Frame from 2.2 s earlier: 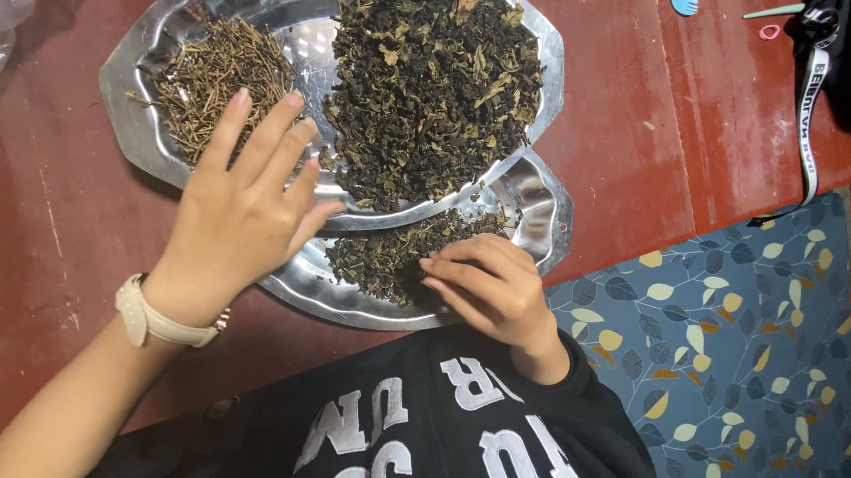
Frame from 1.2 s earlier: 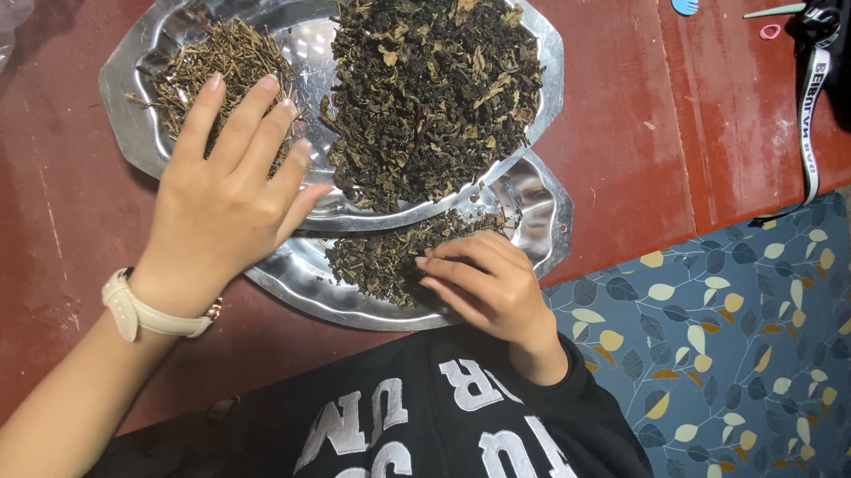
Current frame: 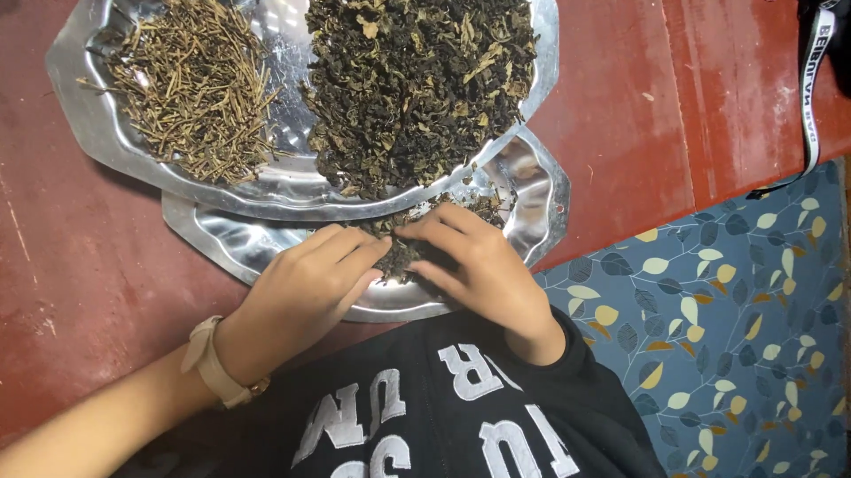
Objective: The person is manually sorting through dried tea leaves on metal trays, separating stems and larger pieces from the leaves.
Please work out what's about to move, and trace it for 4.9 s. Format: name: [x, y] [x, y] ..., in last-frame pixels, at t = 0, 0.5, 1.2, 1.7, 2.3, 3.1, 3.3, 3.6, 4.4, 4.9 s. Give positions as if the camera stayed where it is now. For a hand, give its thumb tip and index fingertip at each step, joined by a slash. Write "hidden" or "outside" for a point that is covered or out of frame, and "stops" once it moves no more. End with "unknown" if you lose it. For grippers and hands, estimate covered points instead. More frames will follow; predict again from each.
small heap of crumbled tea leaves: [402, 252] [420, 245] [414, 243] [395, 233] stops
tea leaf fragment with stalk: hidden hidden hidden hidden [382, 265] [392, 270] [395, 273] [403, 273] [380, 261] hidden
left hand: [374, 271]/[386, 245] [380, 266]/[388, 258] [386, 270]/[392, 254] [380, 267]/[391, 260] [380, 268]/[386, 247] [387, 277]/[397, 252] [387, 276]/[392, 260] [387, 279]/[395, 259] [366, 261]/[376, 213] [161, 119]/[155, 61]
right hand: [408, 263]/[398, 233] [459, 255]/[451, 243] [432, 276]/[423, 243] [440, 272]/[445, 263] [389, 279]/[387, 260] [396, 282]/[397, 267] [396, 284]/[399, 275] [404, 279]/[409, 270] [385, 277]/[385, 267] [445, 203]/[443, 201]

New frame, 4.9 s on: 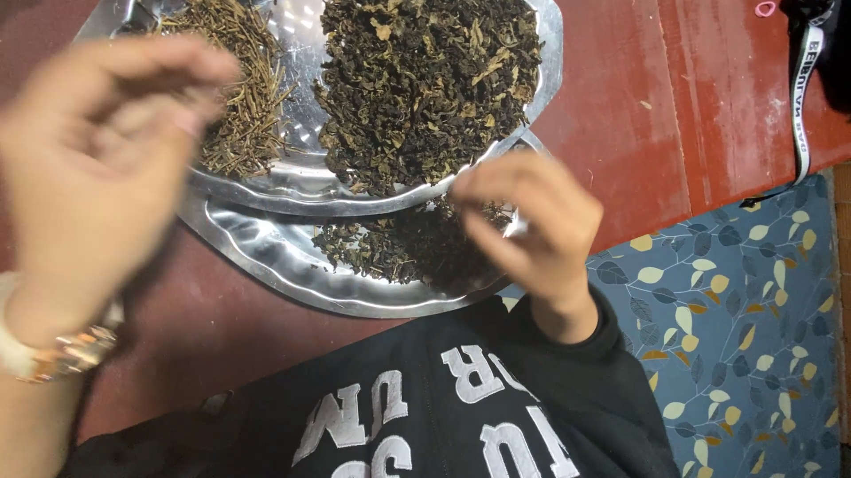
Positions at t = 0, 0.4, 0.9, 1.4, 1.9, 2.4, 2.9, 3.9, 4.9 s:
small heap of crumbled tea leaves: [406, 248] [406, 248] [419, 246] [421, 244] [415, 246] [422, 242] [418, 234] stops
left hand: [194, 110]/[194, 53] [124, 111]/[185, 72] [387, 270]/[390, 227] [386, 263]/[400, 242] [384, 259]/[398, 246] [379, 257]/[394, 258] [381, 240]/[387, 231] [384, 259]/[393, 241] [341, 290]/[330, 233]
right hand: [462, 197]/[461, 195] [478, 194]/[483, 171] [431, 284]/[434, 205] [445, 255]/[443, 234] [427, 260]/[414, 236] [451, 245]/[453, 237] [400, 259]/[408, 265] [401, 260]/[398, 265] [478, 274]/[483, 199]

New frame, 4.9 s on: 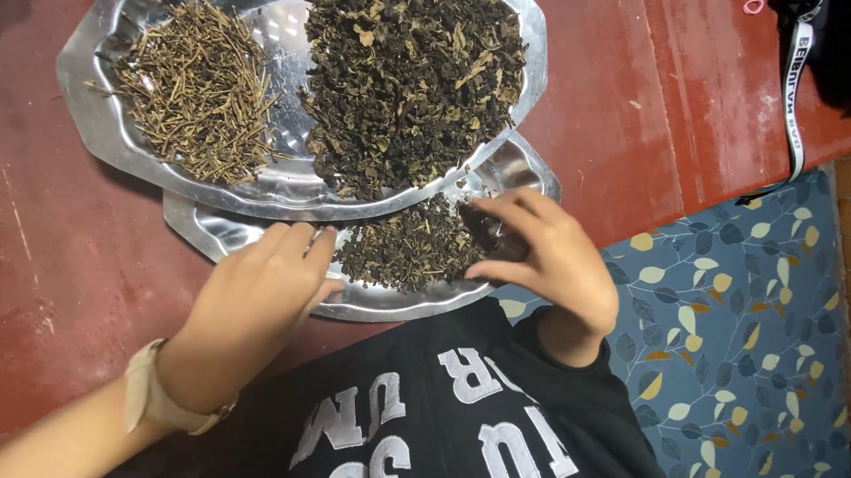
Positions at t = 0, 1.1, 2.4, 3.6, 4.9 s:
left hand: [334, 294]/[321, 238] [380, 273]/[391, 246] [370, 269]/[387, 263] [361, 279]/[357, 252] [427, 272]/[390, 206]
right hand: [469, 276]/[473, 202] [460, 245]/[458, 220] [443, 239]/[436, 239] [497, 202]/[480, 191] [446, 312]/[402, 210]

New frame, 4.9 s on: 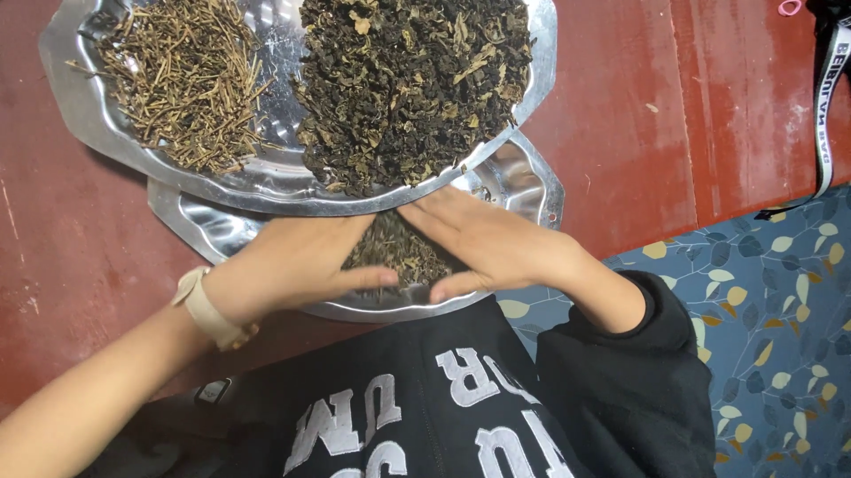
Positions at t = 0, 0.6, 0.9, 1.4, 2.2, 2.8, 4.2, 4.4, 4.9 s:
small heap of crumbled tea leaves: [402, 250] [401, 254] [421, 245] [403, 249] [392, 244] stops
left hand: [414, 271]/[384, 200] [374, 279]/[391, 249] [374, 290]/[372, 260] [362, 294]/[362, 282] [365, 286]/[362, 271] [336, 288]/[344, 274] [391, 272]/[396, 271] [382, 266]/[390, 266] [387, 275]/[392, 272]
right hand: [430, 315]/[395, 205] [413, 270]/[395, 233] [501, 226]/[487, 194] [481, 236]/[453, 201] [457, 251]/[453, 227] [446, 249]/[439, 245] [429, 267]/[425, 263] [439, 267]/[440, 256] [445, 264]/[446, 249]

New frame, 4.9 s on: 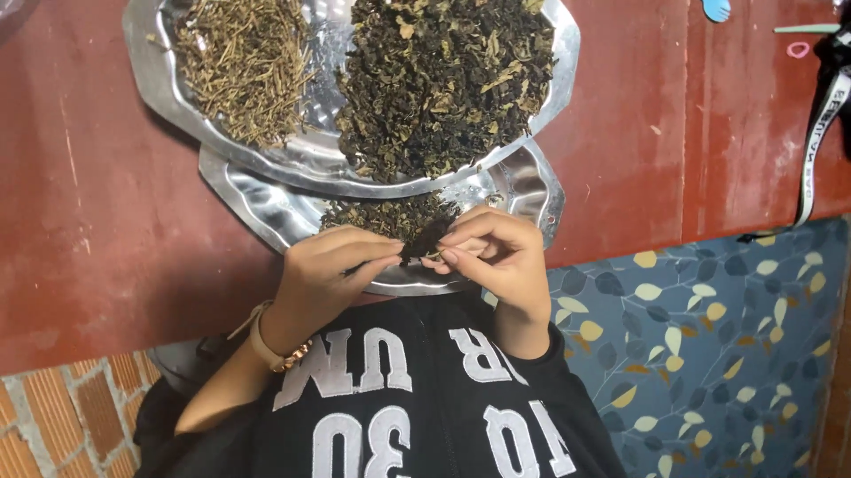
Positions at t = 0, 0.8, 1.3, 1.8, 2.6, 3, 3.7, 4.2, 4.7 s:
dark tea leaf piece: [433, 251] [372, 257] hidden hidden hidden hidden hidden hidden hidden
left hand: [398, 253]/[403, 252] [364, 256]/[360, 241] [384, 210]/[386, 175] [391, 243]/[401, 221] [370, 236]/[380, 232] [370, 236]/[383, 233] [367, 237]/[378, 233] [372, 241]/[383, 238] [374, 246]/[385, 242]
right hand: [449, 250]/[452, 238] [475, 218]/[471, 208] [459, 236]/[464, 217] [405, 241]/[411, 197] [432, 235]/[431, 229] [413, 234]/[418, 230] [421, 233]/[413, 232] [424, 234]/[428, 231] [424, 235]/[424, 213]

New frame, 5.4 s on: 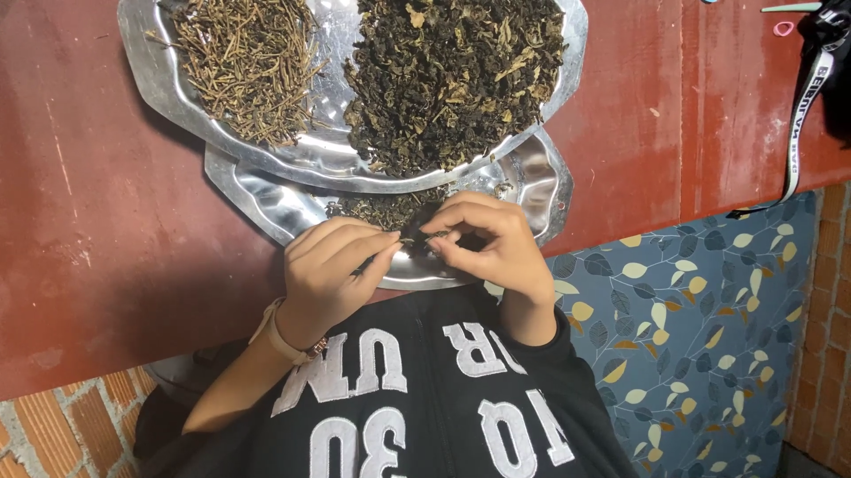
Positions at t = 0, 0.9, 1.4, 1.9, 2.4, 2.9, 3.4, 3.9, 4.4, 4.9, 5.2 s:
small heap of crumbled tea leaves: [399, 215] [399, 215] [399, 215] [399, 215] [412, 221] [417, 218] stops
short tea stem: [410, 242] [387, 231] [303, 165] hidden hidden hidden hidden hidden hidden hidden hidden
left hand: [394, 240]/[397, 239] [382, 227]/[385, 229] [293, 165]/[296, 181] [298, 135]/[293, 150] [385, 241]/[376, 225] [388, 228]/[393, 222] [394, 234]/[391, 230] stops
right hand: [428, 237]/[428, 232] [435, 218]/[433, 211] [516, 152]/[512, 126] [492, 239]/[498, 193] [425, 248]/[426, 190] [451, 234]/[450, 201] [460, 226]/[463, 206] [470, 214]/[467, 205] [451, 223]/[453, 213] [466, 215]/[466, 214] [488, 147]/[506, 96]

